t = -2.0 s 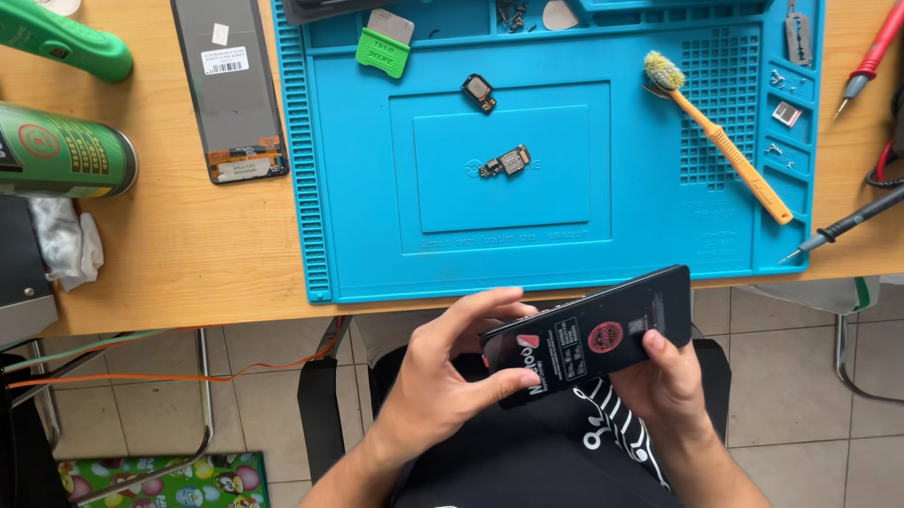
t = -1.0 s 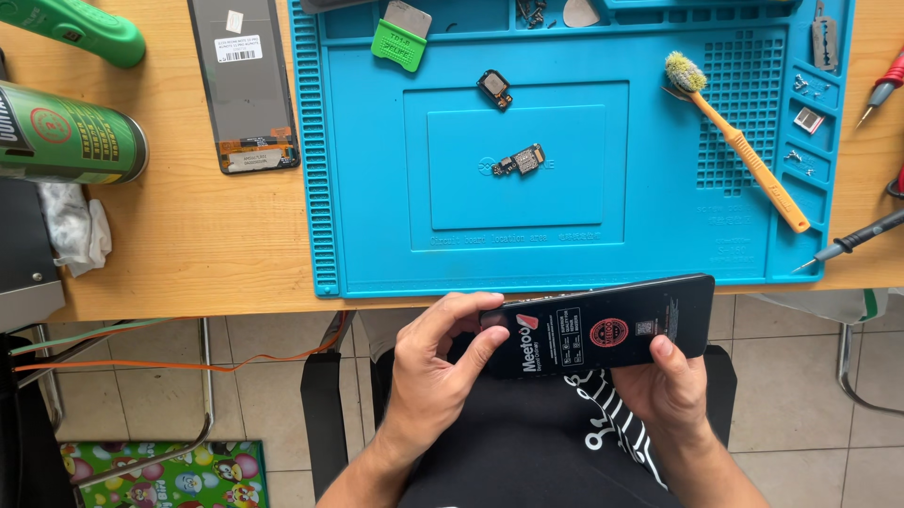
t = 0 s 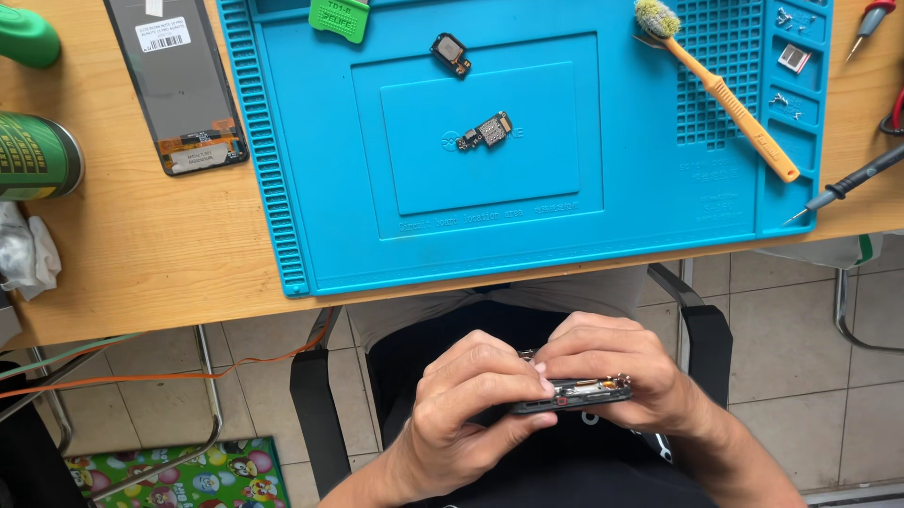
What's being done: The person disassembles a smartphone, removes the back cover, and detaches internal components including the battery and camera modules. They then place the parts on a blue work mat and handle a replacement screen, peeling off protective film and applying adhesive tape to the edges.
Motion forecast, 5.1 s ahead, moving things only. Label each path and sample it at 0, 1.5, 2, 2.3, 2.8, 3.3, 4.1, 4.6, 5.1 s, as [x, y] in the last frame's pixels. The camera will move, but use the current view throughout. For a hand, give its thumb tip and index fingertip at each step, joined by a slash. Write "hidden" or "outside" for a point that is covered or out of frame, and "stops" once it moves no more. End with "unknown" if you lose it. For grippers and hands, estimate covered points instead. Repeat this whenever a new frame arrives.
opened smartphone body with battery: [558, 385] [563, 408] [566, 387] [566, 341] [509, 350] [506, 349] [503, 346] hidden hidden
replacement screen with Meetoo protective film: hidden hidden hidden [564, 359] [509, 358] [506, 361] [502, 365] [470, 328] [475, 276]
left hand: [559, 421]/[551, 398] [568, 466]/[557, 438] [566, 428]/[552, 368] [548, 387]/[536, 360] [488, 366]/[468, 350] [476, 371]/[459, 350] [473, 373]/[455, 340] [442, 337]/[429, 304] [474, 289]/[461, 278]
right hand: [569, 402]/[538, 382] [573, 434]/[542, 406] [568, 414]/[551, 389] [569, 385]/[559, 354] [548, 402]/[547, 352] [557, 383]/[551, 359] [574, 391]/[566, 371] [621, 407]/[585, 358] [721, 475]/[698, 434]

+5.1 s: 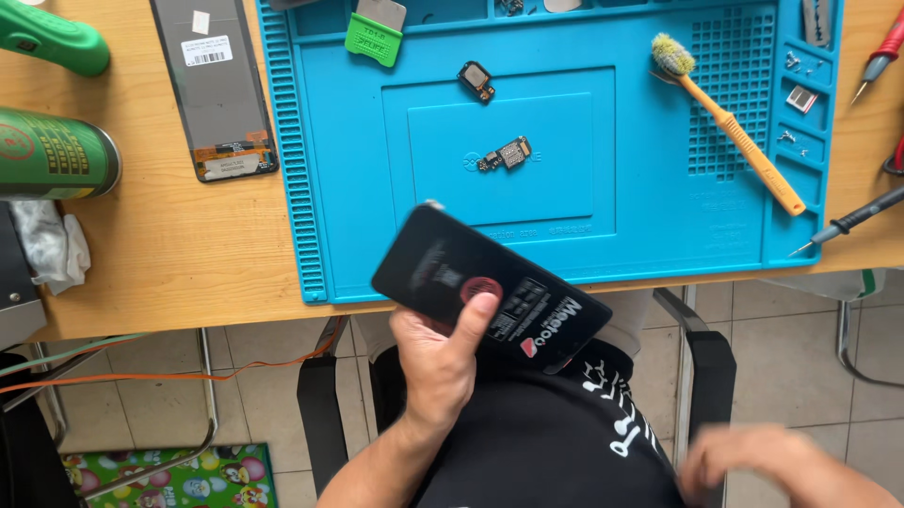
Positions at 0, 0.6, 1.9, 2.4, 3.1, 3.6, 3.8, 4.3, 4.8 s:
opened smartphone body with battery: hidden [584, 329] [744, 242] [756, 244] [783, 264] [821, 309] [833, 332] [834, 355] [837, 368]
left hand: [491, 302]/[478, 291] [580, 433]/[604, 380] [633, 392]/[624, 388] [621, 389]/[625, 387] [621, 420]/[631, 382] [622, 409]/[639, 378] [626, 412]/[640, 383] [636, 424]/[641, 376] [633, 429]/[639, 373]
right hand: [729, 495]/[707, 455] [701, 325]/[561, 291] [785, 292]/[664, 214] [788, 294]/[675, 214] [805, 319]/[726, 220] [849, 370]/[810, 241] [879, 397]/[831, 251] [861, 433]/[842, 276] [859, 458]/[867, 304]

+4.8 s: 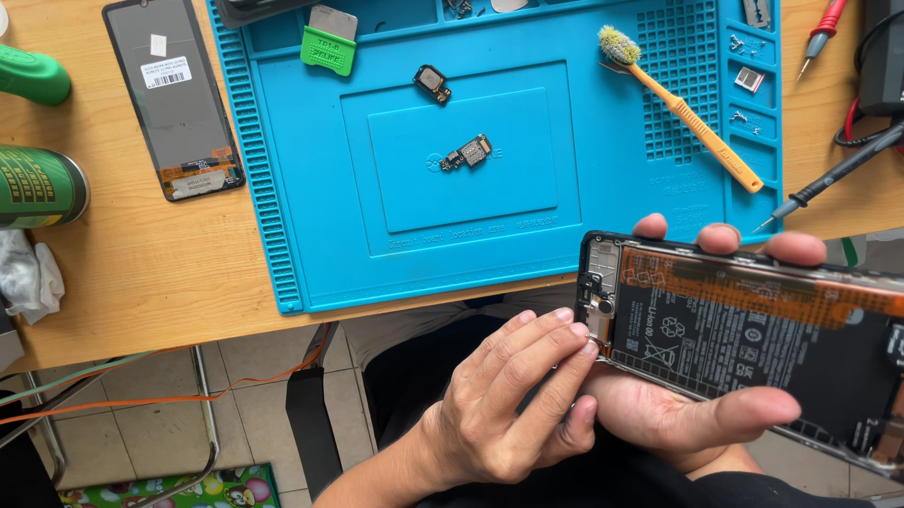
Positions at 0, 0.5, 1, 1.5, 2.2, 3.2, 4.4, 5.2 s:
opened smartphone body with battery: [770, 336] [767, 353] [761, 355] [781, 306] [743, 227] hidden hidden hidden
replacement screen with Meetoo protective film: hidden hidden hidden hidden hidden [666, 294] [680, 300] [656, 218]
left hand: [588, 412]/[593, 357] [579, 405]/[592, 349] [573, 394]/[598, 347] [595, 389]/[616, 338] [554, 335]/[532, 248] [587, 359]/[620, 329] [613, 447]/[623, 378] [567, 366]/[571, 287]
right hand: [791, 420]/[799, 272] [771, 434]/[810, 302] [753, 431]/[779, 297] [834, 371]/[831, 232] [773, 274]/[731, 173] [770, 308]/[629, 195] [759, 362]/[679, 199] [635, 299]/[645, 116]

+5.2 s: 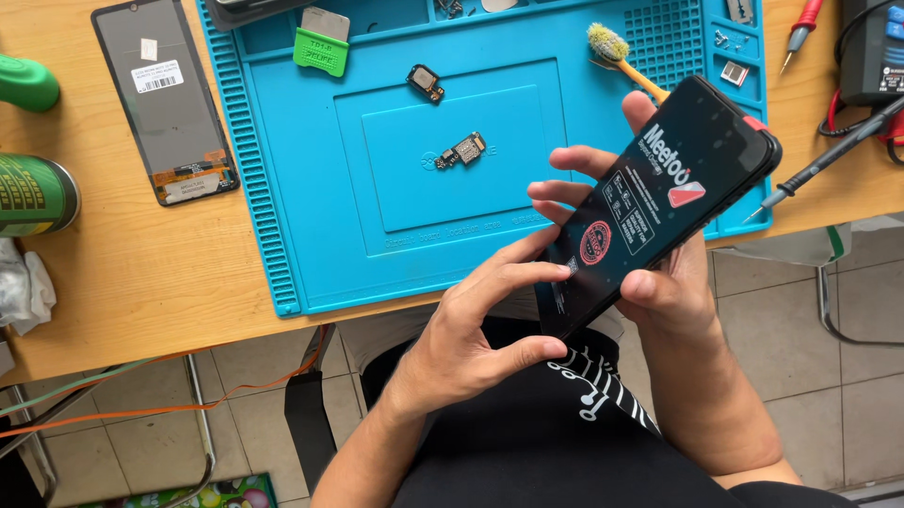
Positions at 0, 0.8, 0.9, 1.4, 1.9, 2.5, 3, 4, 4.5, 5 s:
opened smartphone body with battery: hidden [635, 205] [631, 204] [621, 214] [620, 219] [625, 226] [612, 245] [656, 259] hidden hidden
replacement screen with Meetoo protective film: [650, 209] [595, 185] [593, 182] [565, 191] [563, 196] [592, 211] [577, 237] [625, 242] [642, 263] [644, 284]
left hand: [567, 357]/[569, 279] [509, 303]/[537, 255] [502, 303]/[531, 245] [500, 309]/[498, 258] [491, 305]/[496, 269] [513, 318]/[516, 298] [531, 376]/[520, 349] [525, 373]/[542, 360] [551, 381]/[572, 354] [588, 403]/[615, 386]
right hand: [633, 288]/[636, 111] [619, 250]/[623, 112] [616, 242]/[620, 115] [618, 243]/[608, 125] [618, 250]/[604, 131] [615, 254]/[596, 140] [619, 266]/[565, 159] [647, 289]/[616, 162] [694, 295]/[620, 182] [721, 293]/[609, 193]

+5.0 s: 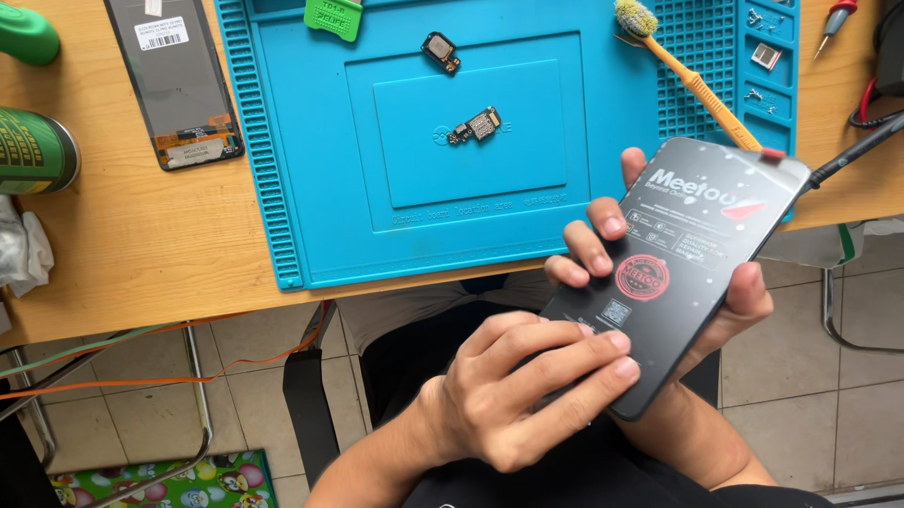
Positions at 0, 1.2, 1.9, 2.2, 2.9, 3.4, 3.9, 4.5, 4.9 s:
opened smartphone body with battery: hidden hidden hidden hidden [596, 188] [716, 170] [708, 164] [679, 170] [708, 172]
replacement screen with Meetoo protective film: [667, 265] [670, 256] [671, 215] [647, 197] hidden hidden hidden hidden hidden
left hand: [601, 386]/[630, 371] [596, 369]/[614, 332] [592, 319]/[592, 285] [590, 328]/[582, 271] [541, 274]/[565, 230] [559, 275]/[553, 270] [551, 270]/[572, 271] [557, 273]/[558, 279] [569, 293]/[580, 282]
right hand: [750, 276]/[633, 169] [753, 258]/[663, 179] [708, 219]/[685, 158] [669, 209]/[656, 124] [627, 230]/[573, 138] [700, 198]/[722, 110] [686, 203]/[701, 116] [658, 207]/[662, 118] [699, 196]/[656, 126]

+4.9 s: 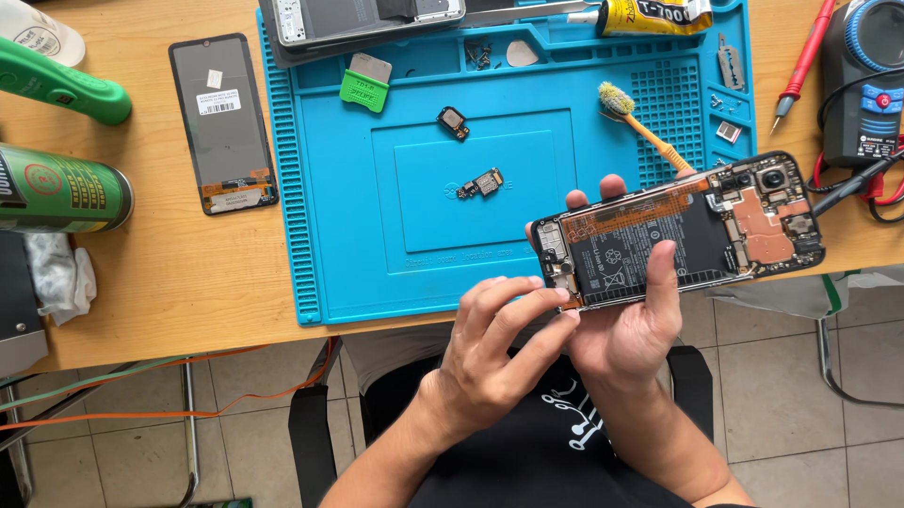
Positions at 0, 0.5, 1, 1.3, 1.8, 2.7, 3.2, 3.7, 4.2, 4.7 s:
opened smartphone body with battery: [677, 233] [655, 235] [641, 228] [644, 226] [644, 229] [626, 215] [611, 214] [602, 205] [598, 199] [578, 203]
replacement screen with Meetoo protective film: hidden hidden hidden hidden hidden [661, 239] [652, 239] [650, 229] [650, 221] [633, 215]
left hand: [564, 333]/[573, 323] [556, 320]/[557, 303] [552, 310]/[556, 297] [559, 324]/[559, 311] [558, 323]/[559, 317] [547, 316]/[538, 303] [553, 312]/[543, 297] [553, 311]/[542, 297] [542, 316]/[533, 298] [544, 317]/[530, 301]
right hand: [672, 253]/[635, 193] [658, 252]/[644, 203] [659, 253]/[634, 193] [662, 251]/[635, 189] [677, 266]/[633, 189] [658, 263]/[600, 187] [653, 250]/[592, 183] [650, 240]/[578, 174] [645, 242]/[569, 175] [632, 236]/[549, 168]

